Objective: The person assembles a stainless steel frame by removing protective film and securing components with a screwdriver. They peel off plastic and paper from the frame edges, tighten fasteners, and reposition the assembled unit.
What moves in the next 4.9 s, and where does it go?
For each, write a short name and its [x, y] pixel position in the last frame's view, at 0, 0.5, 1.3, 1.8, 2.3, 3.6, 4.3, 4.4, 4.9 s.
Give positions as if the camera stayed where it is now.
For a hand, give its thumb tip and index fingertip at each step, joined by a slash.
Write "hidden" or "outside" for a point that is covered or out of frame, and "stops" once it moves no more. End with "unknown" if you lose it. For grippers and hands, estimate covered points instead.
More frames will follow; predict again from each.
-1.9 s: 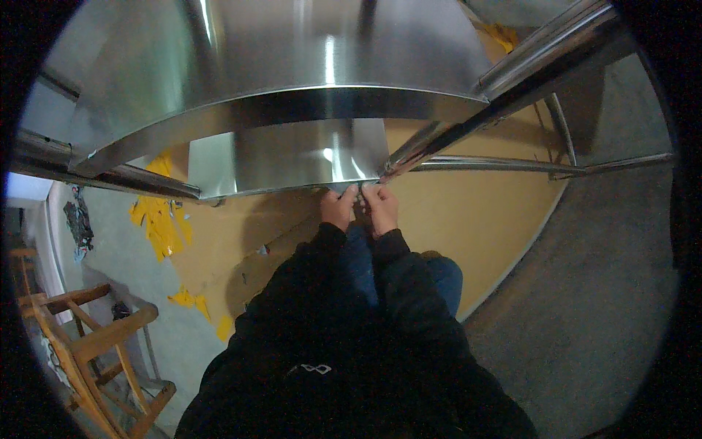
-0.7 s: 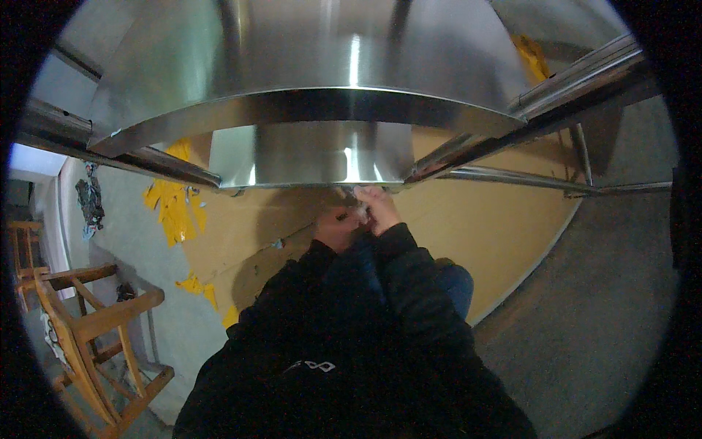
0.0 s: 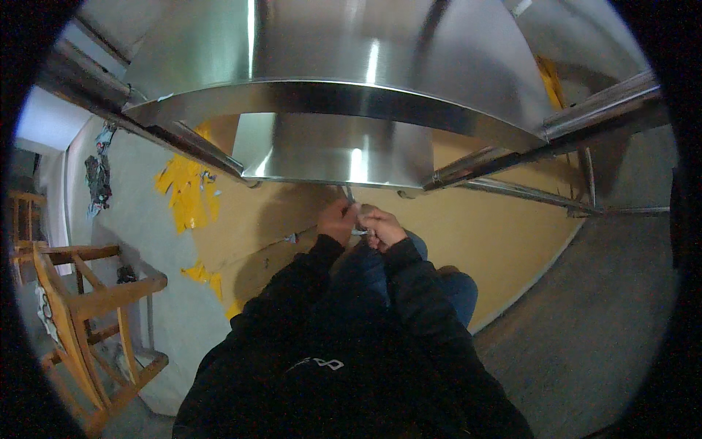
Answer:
strip of protective plastic film: [358, 217] [362, 223] [359, 225] [344, 224] [345, 207] [298, 219] [270, 223] [258, 220] [312, 255]
left hand: [358, 206]/[354, 206] [351, 196]/[344, 205] [340, 172]/[338, 173] [322, 188]/[314, 185] [312, 204]/[309, 204] [286, 185]/[282, 190] [263, 212]/[262, 218] [259, 218]/[258, 223] [320, 250]/[330, 243]
right hand: [359, 216]/[362, 219] [367, 227]/[372, 230] [362, 226]/[366, 232] [351, 238]/[355, 242] [360, 196]/[348, 209] [296, 219]/[295, 209] [280, 247]/[274, 233] [274, 255]/[271, 245] [307, 241]/[313, 236]

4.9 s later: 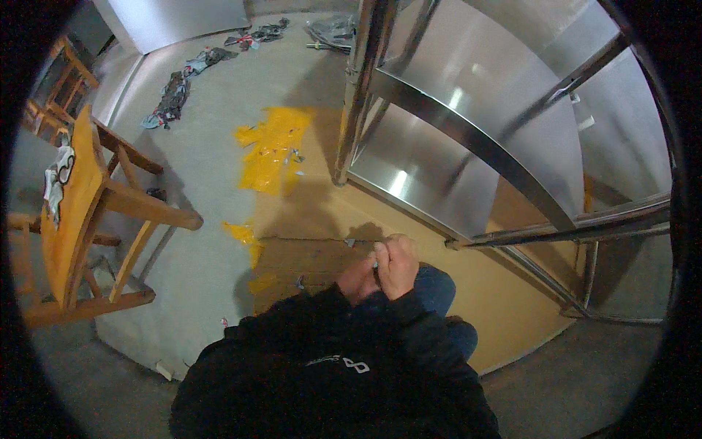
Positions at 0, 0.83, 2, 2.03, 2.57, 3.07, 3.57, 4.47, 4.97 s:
strip of protective plastic film: [373, 261] [291, 155] [186, 70] [187, 70] hidden hidden hidden hidden hidden
stainless steel table with sink cutout: [488, 119] [488, 119] [488, 119] [488, 119] [488, 119] [488, 119] [488, 119] [616, 189] [621, 194]
left hand: [379, 260]/[386, 259] [297, 155]/[291, 152] [187, 81]/[182, 71] [186, 75]/[181, 67] unknown
right hand: [380, 247]/[384, 246] [411, 304]/[416, 296] [403, 303]/[407, 295] [403, 301]/[407, 293] [439, 303]/[440, 306] [480, 298]/[472, 300] [602, 292]/[597, 295] unknown

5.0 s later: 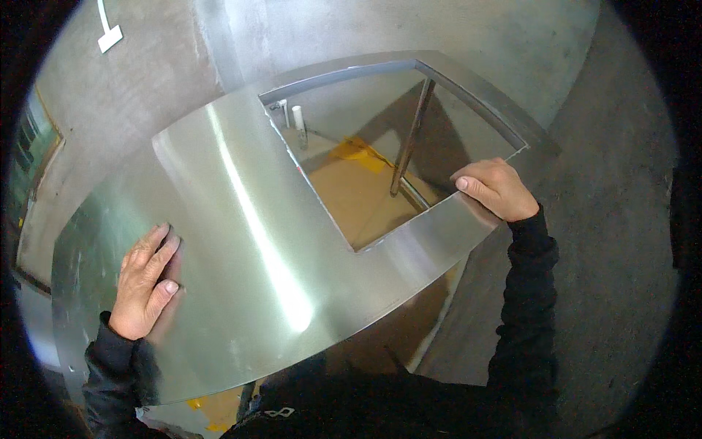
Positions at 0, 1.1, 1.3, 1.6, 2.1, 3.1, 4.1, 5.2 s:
stainless steel table with sink cutout: [291, 225] [278, 226] [290, 226] [185, 257] stops
left hand: [172, 284]/[170, 243] [200, 341]/[194, 286] [203, 321]/[197, 273] [183, 290]/[182, 250] [127, 368]/[120, 334] [120, 362]/[104, 322] [124, 358]/[108, 320] [88, 340]/[86, 331]
right hand: [462, 179]/[466, 186] [476, 211]/[473, 190] [520, 218]/[522, 197] [534, 250]/[525, 252] [441, 381]/[439, 388] [282, 232]/[289, 189] [290, 229]/[295, 188] [179, 301]/[179, 270]

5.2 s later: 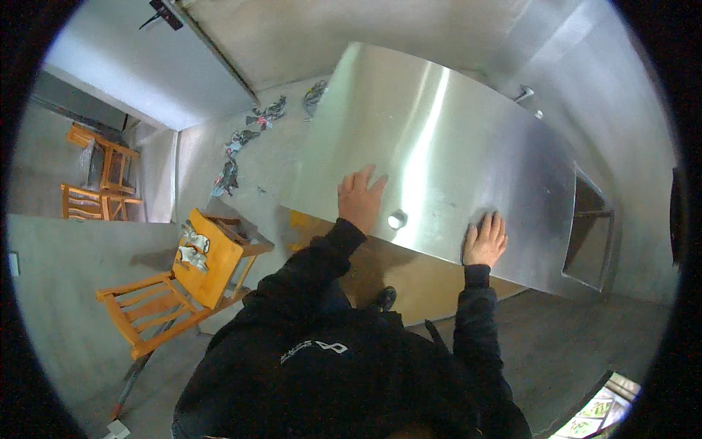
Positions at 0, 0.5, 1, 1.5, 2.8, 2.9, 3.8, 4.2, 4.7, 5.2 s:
small clear bag of fasteners: hidden hidden outside outside outside outside outside outside [259, 7] outside
left hand: [386, 192]/[386, 181] [324, 206]/[332, 208] [229, 183]/[235, 186] [223, 97]/[227, 101] outside outside outside outside/[274, 6] [255, 13]/[278, 18] outside
right hand: [482, 227]/[497, 216] [486, 237]/[500, 225] [384, 115]/[405, 97] [370, 119]/[389, 101] [305, 26]/[298, 29] [298, 21]/[292, 24] outside outside outside outside

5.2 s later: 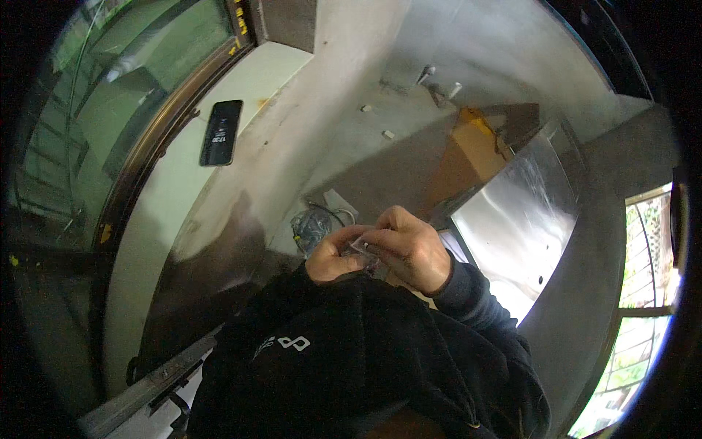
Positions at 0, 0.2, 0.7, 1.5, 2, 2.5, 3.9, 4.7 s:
stainless steel table with sink cutout: [518, 225] [518, 225] [518, 225] [518, 225] [518, 225] [518, 225] [519, 226] [513, 264]
small clear bag of fasteners: [363, 250] [349, 243] [331, 237] [213, 216] [134, 215] [120, 238] stops
left hand: [361, 262]/[372, 231] [352, 256]/[359, 224] [338, 253]/[341, 221] [193, 213]/[195, 210] [116, 218]/[117, 217] [104, 226]/[100, 231] [424, 186]/[426, 185] [480, 182]/[480, 185]
right hand: [377, 256]/[369, 237] [365, 246]/[355, 228] [345, 243]/[341, 229] [324, 232]/[322, 220] [353, 259]/[353, 252] [393, 270]/[395, 275] [482, 287]/[471, 279] [477, 358]/[466, 354]

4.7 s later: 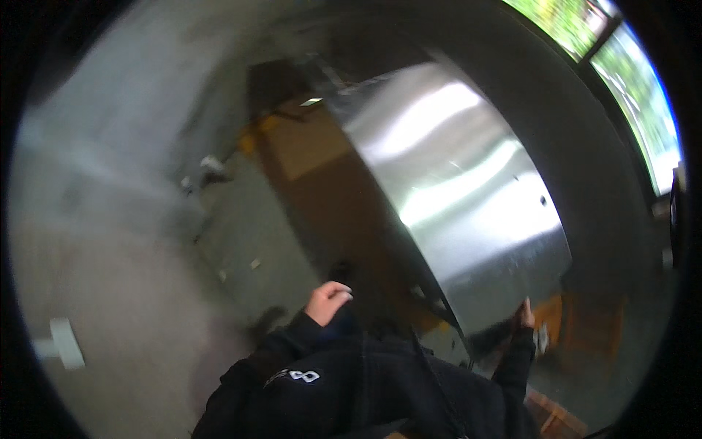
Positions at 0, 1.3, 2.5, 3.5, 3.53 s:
stainless steel table with sink cutout: [450, 176] [437, 157] stops
left hand: [344, 295]/[347, 290] [321, 133]/[324, 139] [326, 121]/[330, 132] [489, 363]/[486, 362] [496, 364]/[493, 363]
right hand: [529, 300]/[518, 300] [484, 215]/[490, 211] [388, 236]/[391, 237] [459, 399]/[455, 397] [464, 399]/[459, 397]

